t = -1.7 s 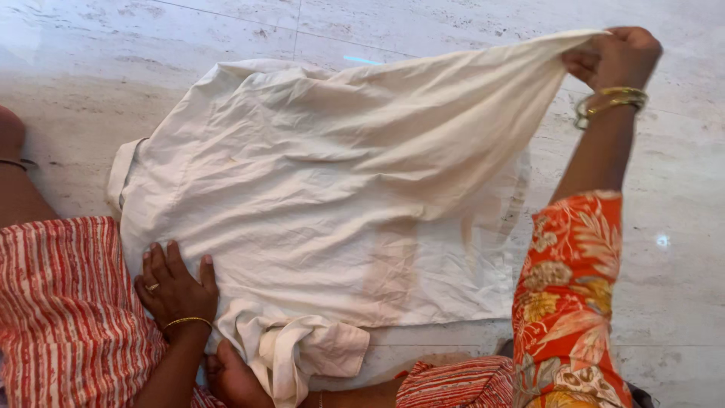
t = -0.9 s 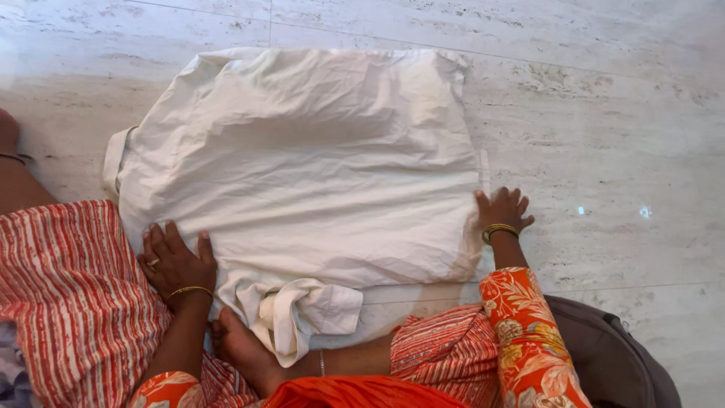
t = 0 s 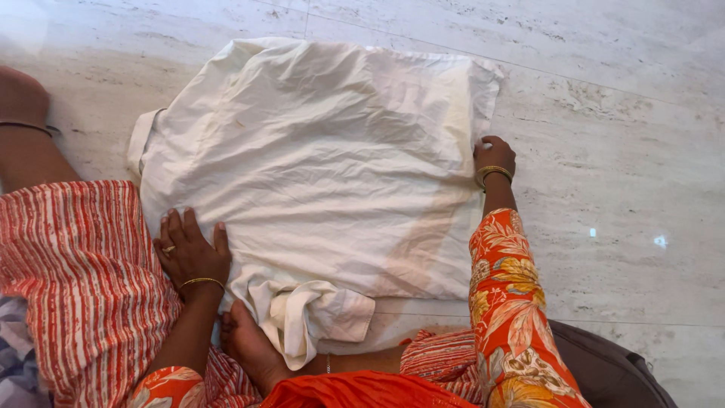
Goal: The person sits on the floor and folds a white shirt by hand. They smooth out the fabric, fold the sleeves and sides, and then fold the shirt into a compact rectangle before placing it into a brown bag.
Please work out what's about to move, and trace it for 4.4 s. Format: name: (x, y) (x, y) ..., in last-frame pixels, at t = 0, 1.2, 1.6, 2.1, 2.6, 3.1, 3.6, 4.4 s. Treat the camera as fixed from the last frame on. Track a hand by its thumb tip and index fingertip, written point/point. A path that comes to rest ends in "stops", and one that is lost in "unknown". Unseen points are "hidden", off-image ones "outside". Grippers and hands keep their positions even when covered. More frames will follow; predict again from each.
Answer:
white long-sleeved shirt: (319, 176) (331, 162) (337, 184) (354, 228) (335, 210) (334, 205) (336, 179) (343, 181)
left hand: (222, 224)/(187, 209) (223, 254)/(183, 231) (314, 331)/(306, 301) (319, 391)/(323, 366) (229, 304)/(251, 293) (198, 324)/(182, 309) (203, 323)/(216, 318) (234, 316)/(230, 287)
right hand: (481, 146)/(486, 144) (440, 256)/(444, 243) (417, 281)/(421, 267) (339, 380)/(327, 346) outside/(312, 405) (337, 335)/(338, 315) (459, 253)/(462, 252) (498, 233)/(510, 228)

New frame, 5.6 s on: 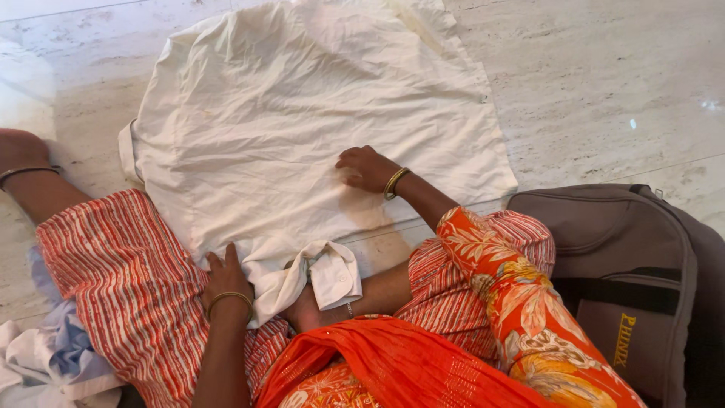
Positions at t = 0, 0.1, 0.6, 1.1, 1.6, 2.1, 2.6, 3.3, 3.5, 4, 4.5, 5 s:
white long-sleeved shirt: (317, 130) (318, 128) (310, 135) (301, 135) (302, 142) (303, 155) (303, 163) (296, 181) (302, 175) (293, 142) (299, 126) (326, 104)
left hand: (238, 282)/(229, 244) (240, 282)/(229, 245) (242, 275)/(235, 250) (242, 271)/(236, 258) (241, 276)/(234, 265) (292, 291)/(261, 259) (268, 324)/(262, 314) (218, 373)/(226, 354) (183, 385)/(191, 361) (204, 340)/(214, 326) (192, 292)/(197, 276) (149, 78)/(111, 67)
right hand: (352, 175)/(346, 165) (375, 156)/(373, 150) (371, 176)/(370, 163) (477, 179)/(488, 176) (447, 194)/(456, 190) (395, 229)/(392, 214) (391, 213)/(392, 208) (391, 240)/(386, 224) (417, 209)/(415, 203) (503, 151)/(501, 144) (497, 130)/(503, 127) (495, 99)/(503, 98)

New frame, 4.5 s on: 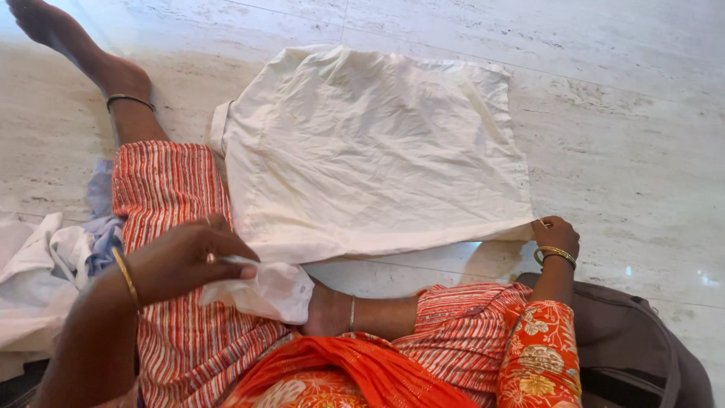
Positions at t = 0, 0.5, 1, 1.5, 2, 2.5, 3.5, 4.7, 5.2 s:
white long-sleeved shirt: (376, 156) (386, 144) (379, 139) (375, 141) (372, 143) (367, 148) (346, 164) (334, 176) (335, 169)
left hand: (256, 270)/(260, 257) (270, 71)/(241, 51) (261, 200)/(244, 198) (233, 174)/(231, 178) (235, 179)/(225, 190) (239, 185)/(224, 193) (280, 232)/(278, 213) (320, 204)/(324, 195) (292, 195)/(300, 191)
right hand: (536, 222)/(541, 222) (542, 194)/(548, 196) (528, 192)/(535, 196) (520, 203)/(526, 211) (520, 216)/(532, 225) (519, 229)/(536, 224) (294, 204)/(286, 183) (392, 82)/(377, 70) (549, 115)/(537, 104)

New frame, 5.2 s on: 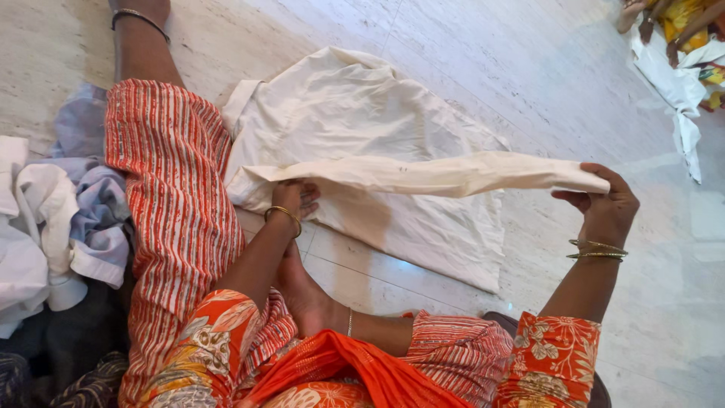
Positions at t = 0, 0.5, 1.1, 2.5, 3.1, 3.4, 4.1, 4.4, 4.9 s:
white long-sleeved shirt: (368, 168) (362, 161) (361, 153) (394, 172) (410, 168) (421, 167) (422, 166) (408, 164) (404, 176)
left hand: (299, 180)/(305, 177) (258, 169)/(260, 171) (244, 173)/(241, 171) (302, 205)/(289, 194) (339, 203)/(325, 171) (347, 206)/(331, 171) (343, 202)/(327, 177) (331, 206)/(324, 173) (322, 209)/(314, 175)
right hand: (590, 176)/(583, 164) (522, 219)/(525, 212) (484, 245)/(485, 236) (439, 246)/(441, 241) (425, 238)/(434, 216) (458, 258)/(474, 231) (476, 259)/(490, 232) (437, 241)/(445, 212) (473, 263)/(495, 245)

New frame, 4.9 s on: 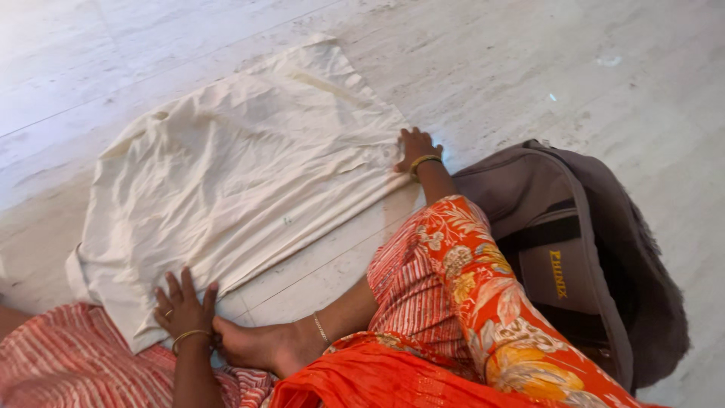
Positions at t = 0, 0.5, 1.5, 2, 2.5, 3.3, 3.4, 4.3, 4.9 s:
white long-sleeved shirt: (244, 187) (257, 183) (245, 177) (243, 179) (234, 176) (231, 179) (228, 178) (227, 205) (208, 198)
left hand: (215, 286)/(184, 269) (232, 292)/(210, 276) (247, 325)/(236, 339) (239, 322)/(230, 337) (234, 313)/(225, 319) (208, 265)/(165, 259) (210, 265)/(167, 261) (194, 248)/(149, 244) (203, 244)/(166, 236)
right hand: (394, 172)/(401, 130) (379, 173)/(376, 147) (369, 178)/(369, 156) (365, 177)/(366, 155) (360, 180)/(362, 160) (355, 164)/(362, 144) (358, 165)/(361, 145) (349, 151)/(362, 146) (336, 163)/(348, 147)

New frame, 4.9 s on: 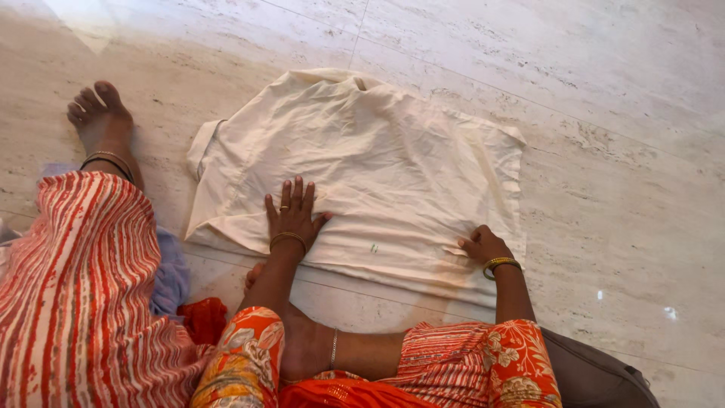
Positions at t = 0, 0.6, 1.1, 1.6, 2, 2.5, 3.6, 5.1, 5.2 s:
white long-sleeved shirt: (362, 184) (366, 194) (373, 190) (360, 196) (367, 202) (361, 202) (353, 223) (347, 210) (351, 207)
left hand: (331, 211)/(311, 181) (348, 211)/(331, 180) (352, 209)/(333, 179) (349, 209)/(326, 177) (354, 167)/(347, 142) (325, 133)/(323, 132) (283, 171)/(273, 162) (415, 172)/(422, 171) (416, 168)/(421, 168)
right hand: (459, 241)/(474, 238) (432, 168)/(440, 162) (394, 120)/(401, 101) (384, 188)/(389, 175) (469, 154)/(477, 140) (522, 159)/(519, 147) (509, 247)/(514, 239) (499, 221)/(511, 216) (503, 227)/(519, 227)

